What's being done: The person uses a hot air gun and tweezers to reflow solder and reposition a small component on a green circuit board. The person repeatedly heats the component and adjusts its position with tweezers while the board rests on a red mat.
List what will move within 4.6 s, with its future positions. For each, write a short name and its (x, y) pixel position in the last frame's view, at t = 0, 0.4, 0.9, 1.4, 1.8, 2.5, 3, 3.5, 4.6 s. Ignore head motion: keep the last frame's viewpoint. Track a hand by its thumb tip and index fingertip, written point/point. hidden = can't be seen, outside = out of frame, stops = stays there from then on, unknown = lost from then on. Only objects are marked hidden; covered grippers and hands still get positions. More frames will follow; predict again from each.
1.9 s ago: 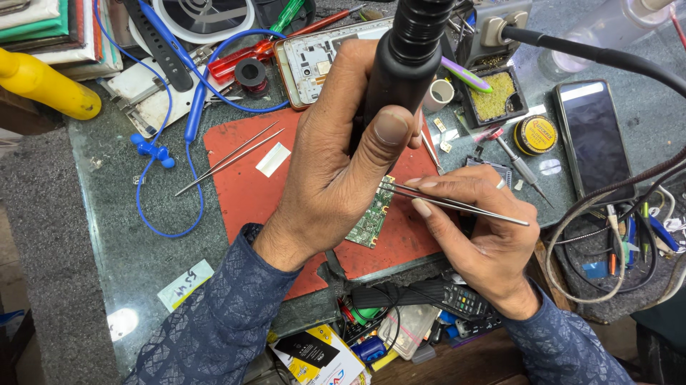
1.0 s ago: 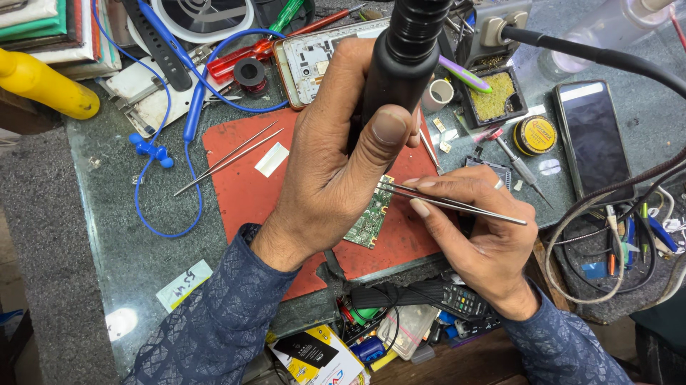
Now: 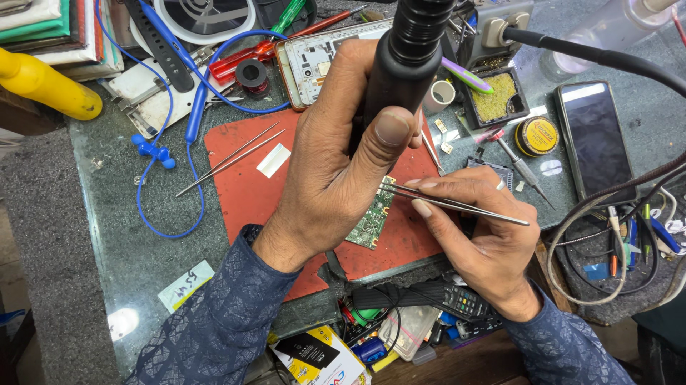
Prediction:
left hand: (394, 127)/(407, 91) (394, 128)/(407, 91) (389, 134)/(407, 91) (395, 128)/(406, 87) (387, 136)/(409, 89) (392, 137)/(408, 90) (393, 137)/(406, 92) (391, 139)/(407, 91) (391, 143)/(408, 93)

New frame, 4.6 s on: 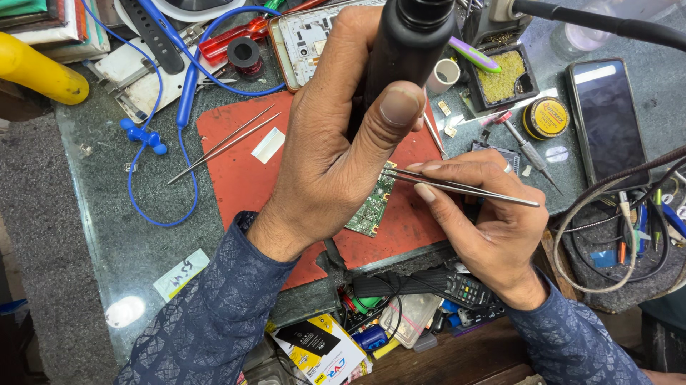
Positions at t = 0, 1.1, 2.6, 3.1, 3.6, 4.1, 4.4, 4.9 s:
steel tweezers: (460, 187) (460, 188) (507, 186) (483, 200) (455, 217) (486, 207) (503, 214) (471, 224)
tiny black chip: hidden hidden (418, 148) (400, 156) (401, 153) hidden hidden hidden
left hand: (391, 118)/(410, 65) (393, 115)/(408, 66) (382, 132)/(401, 55) (382, 132)/(399, 53) (380, 129)/(397, 52) (378, 126)/(396, 50) (381, 125)/(397, 52) (384, 129)/(397, 58)
right hand: (423, 191)/(430, 169) (425, 191)/(432, 170) (478, 172)/(484, 160) (453, 183)/(458, 172) (448, 214)/(438, 191) (452, 185)/(462, 176) (463, 190)/(473, 184) (442, 203)/(448, 199)

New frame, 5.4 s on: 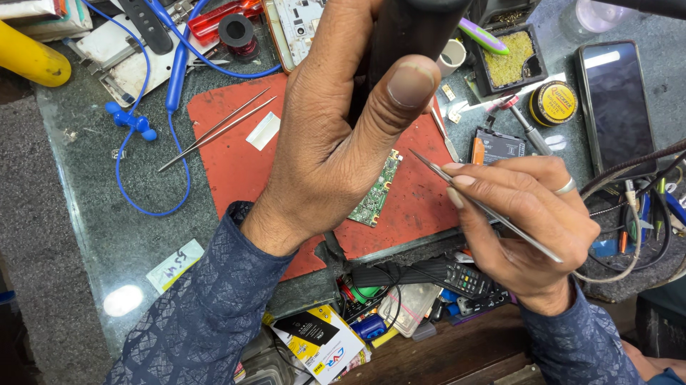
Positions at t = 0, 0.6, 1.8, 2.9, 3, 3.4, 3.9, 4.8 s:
steel tweezers: (485, 206) (475, 210) (486, 190) (490, 186) (490, 186) (491, 185) (492, 185) (523, 146)
tiny black chip: hidden (399, 158) (401, 151) (401, 151) (401, 151) (401, 151) (401, 151) (404, 144)
right hand: (454, 184)/(462, 177) (446, 190)/(454, 184) (455, 176)/(466, 167) (456, 175)/(469, 165) (457, 176)/(469, 165) (457, 174)/(469, 164) (456, 175)/(469, 164) (487, 150)/(504, 134)

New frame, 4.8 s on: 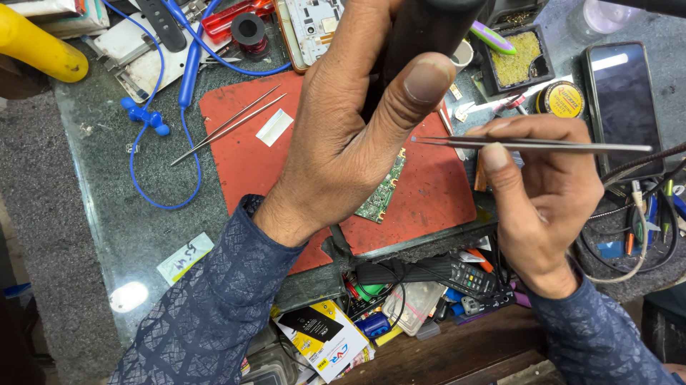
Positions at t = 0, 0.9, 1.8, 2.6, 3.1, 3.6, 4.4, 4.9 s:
steel tweezers: (531, 144) (510, 143) (504, 146) (491, 157) (483, 161) (482, 162) (487, 163) (479, 164)
right hand: (494, 148)/(512, 133) (468, 145)/(486, 127) (462, 146)/(476, 137) (448, 157)/(460, 148) (438, 162)/(449, 150) (435, 164)/(448, 151) (441, 162)/(453, 152) (439, 165)/(446, 151)

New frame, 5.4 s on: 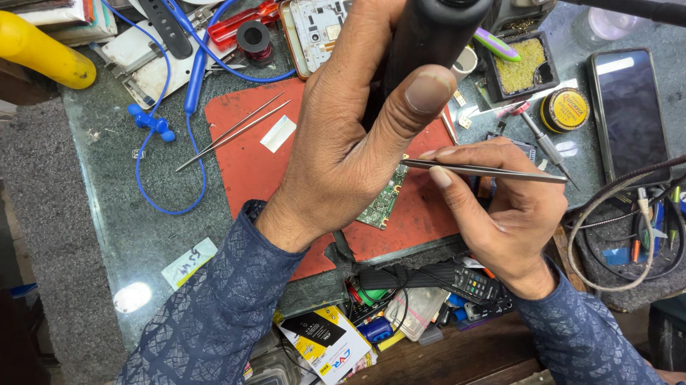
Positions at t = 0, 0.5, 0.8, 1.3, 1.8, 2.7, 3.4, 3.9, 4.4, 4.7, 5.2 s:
left hand: (410, 111)/(423, 35) (406, 115)/(426, 26) (411, 110)/(424, 29) (407, 114)/(424, 29) (409, 116)/(423, 34) (408, 118)/(422, 44) (415, 111)/(424, 42) (406, 121)/(415, 48) (406, 120)/(424, 50) (408, 122)/(425, 44) (408, 122)/(422, 48)
right hand: (442, 172)/(449, 156) (441, 172)/(449, 157) (443, 172)/(449, 159) (444, 171)/(449, 155) (443, 170)/(450, 158) (451, 169)/(464, 161) (439, 174)/(449, 160) stops

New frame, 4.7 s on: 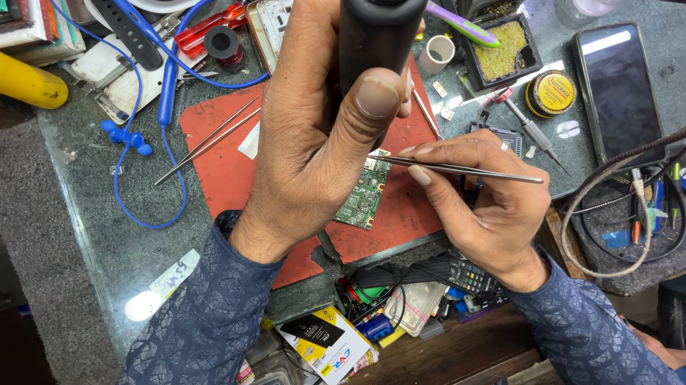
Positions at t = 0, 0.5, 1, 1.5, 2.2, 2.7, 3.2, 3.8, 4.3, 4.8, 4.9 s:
black hot air gun: (378, 40) (381, 39) (384, 36) (384, 23) (377, 20) (378, 16) (384, 15) (307, 128) (319, 65) (369, 21) (369, 18)
steel tweezers: (457, 169) (458, 168) (464, 165) (484, 154) (477, 157) (483, 155) (486, 154) (472, 160) (480, 149) (507, 144) (502, 146)
left hand: (363, 121)/(383, 38) (364, 121)/(380, 42) (379, 109)/(386, 50) (379, 99)/(387, 37) (372, 85)/(391, 49) (361, 98)/(381, 59) (344, 113)/(360, 61) (306, 112)/(312, 102) (327, 76)/(334, 48) (373, 73)/(392, 31) (368, 78)/(384, 31)
right hand: (421, 170)/(429, 153) (423, 170)/(430, 152) (427, 168)/(437, 149) (448, 153)/(454, 142) (448, 155)/(451, 143) (453, 154)/(459, 141) (453, 153)/(458, 145) (451, 169)/(452, 163) (449, 154)/(442, 135) (469, 147)/(477, 127) (452, 150)/(472, 128)

